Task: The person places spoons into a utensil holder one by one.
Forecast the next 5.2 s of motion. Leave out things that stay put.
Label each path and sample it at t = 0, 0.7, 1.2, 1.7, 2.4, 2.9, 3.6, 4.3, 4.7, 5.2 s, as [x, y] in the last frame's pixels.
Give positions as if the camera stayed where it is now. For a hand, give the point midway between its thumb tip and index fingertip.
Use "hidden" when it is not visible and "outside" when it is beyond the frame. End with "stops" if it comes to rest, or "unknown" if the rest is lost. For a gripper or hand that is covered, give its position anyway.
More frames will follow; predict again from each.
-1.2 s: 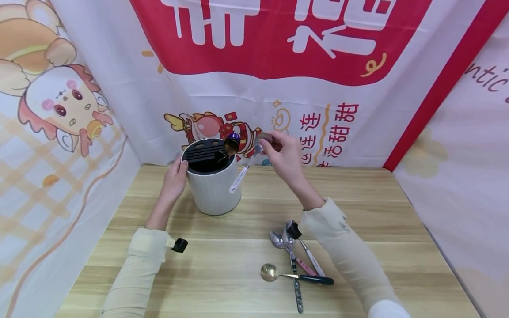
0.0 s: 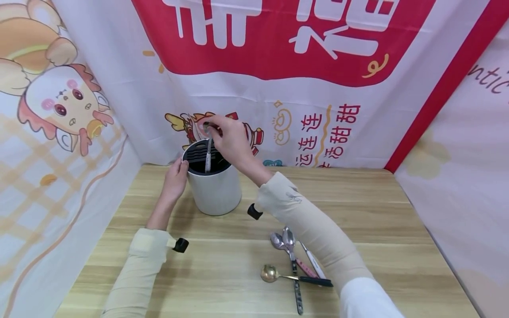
gold spoon with dark green handle: [296, 278] [296, 278] [296, 278] [296, 278] [296, 278] [296, 278] [296, 278] [292, 274] [294, 268] [288, 245]
right hand: [202, 125] [201, 148] [204, 142] [232, 151] [263, 178] [279, 209] [277, 261] [274, 272] [272, 257] [275, 225]

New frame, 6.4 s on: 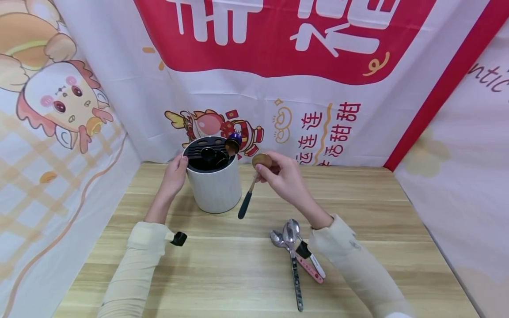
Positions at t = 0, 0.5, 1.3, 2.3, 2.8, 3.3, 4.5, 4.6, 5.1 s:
gold spoon with dark green handle: [251, 187] [242, 167] [217, 137] [210, 144] [206, 152] hidden [193, 157] stops
right hand: [251, 164] [242, 143] [215, 113] [200, 123] [196, 134] [198, 143] [248, 160] [253, 163] [273, 191]

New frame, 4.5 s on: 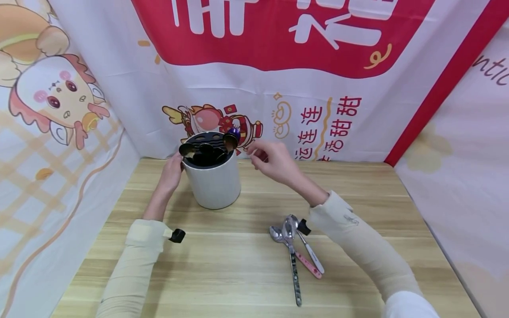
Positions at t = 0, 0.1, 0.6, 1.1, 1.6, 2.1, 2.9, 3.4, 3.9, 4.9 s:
steel spoon with white handle: [307, 246] [307, 246] [307, 246] [307, 246] [307, 243] [311, 234] [301, 223] [291, 215] [274, 203] [241, 169]
right hand: [245, 157] [250, 160] [271, 187] [286, 218] [291, 217] [298, 209] [292, 195] [286, 184] [276, 170] [249, 138]

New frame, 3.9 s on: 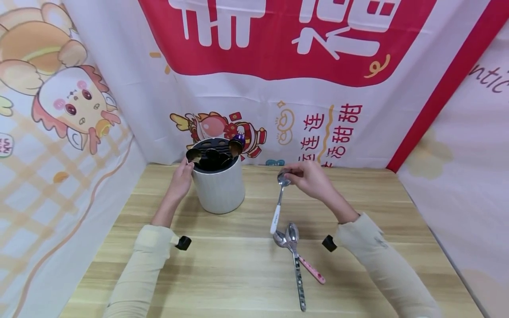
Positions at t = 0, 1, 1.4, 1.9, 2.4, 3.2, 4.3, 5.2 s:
steel spoon with white handle: [278, 204] [247, 171] [235, 157] [221, 145] [212, 154] [210, 157] hidden hidden
right hand: [279, 174] [254, 142] [245, 128] [228, 119] [210, 134] [205, 148] [223, 152] [259, 179]

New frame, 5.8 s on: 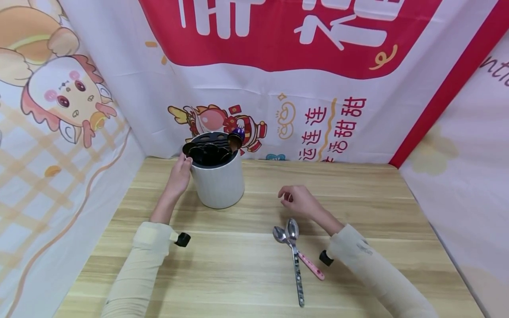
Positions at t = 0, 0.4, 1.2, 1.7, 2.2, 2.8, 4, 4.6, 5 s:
long spoon with black patterned handle: [297, 261] [297, 261] [299, 262] [297, 252] [287, 233] [275, 200] [258, 158] [236, 140] [220, 140]
right hand: [276, 199] [280, 214] [288, 224] [291, 213] [291, 194] [289, 172] [278, 129] [254, 109] [225, 110]

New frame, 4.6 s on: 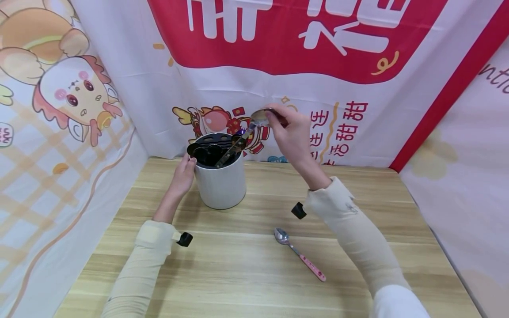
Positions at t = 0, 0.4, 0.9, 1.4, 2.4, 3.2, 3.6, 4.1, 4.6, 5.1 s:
long spoon with black patterned handle: [241, 140] [225, 141] [210, 153] [193, 152] stops
right hand: [260, 110] [231, 112] [202, 140] [211, 139] [245, 166] [265, 190] [269, 208] [274, 231] [276, 236] [275, 223]

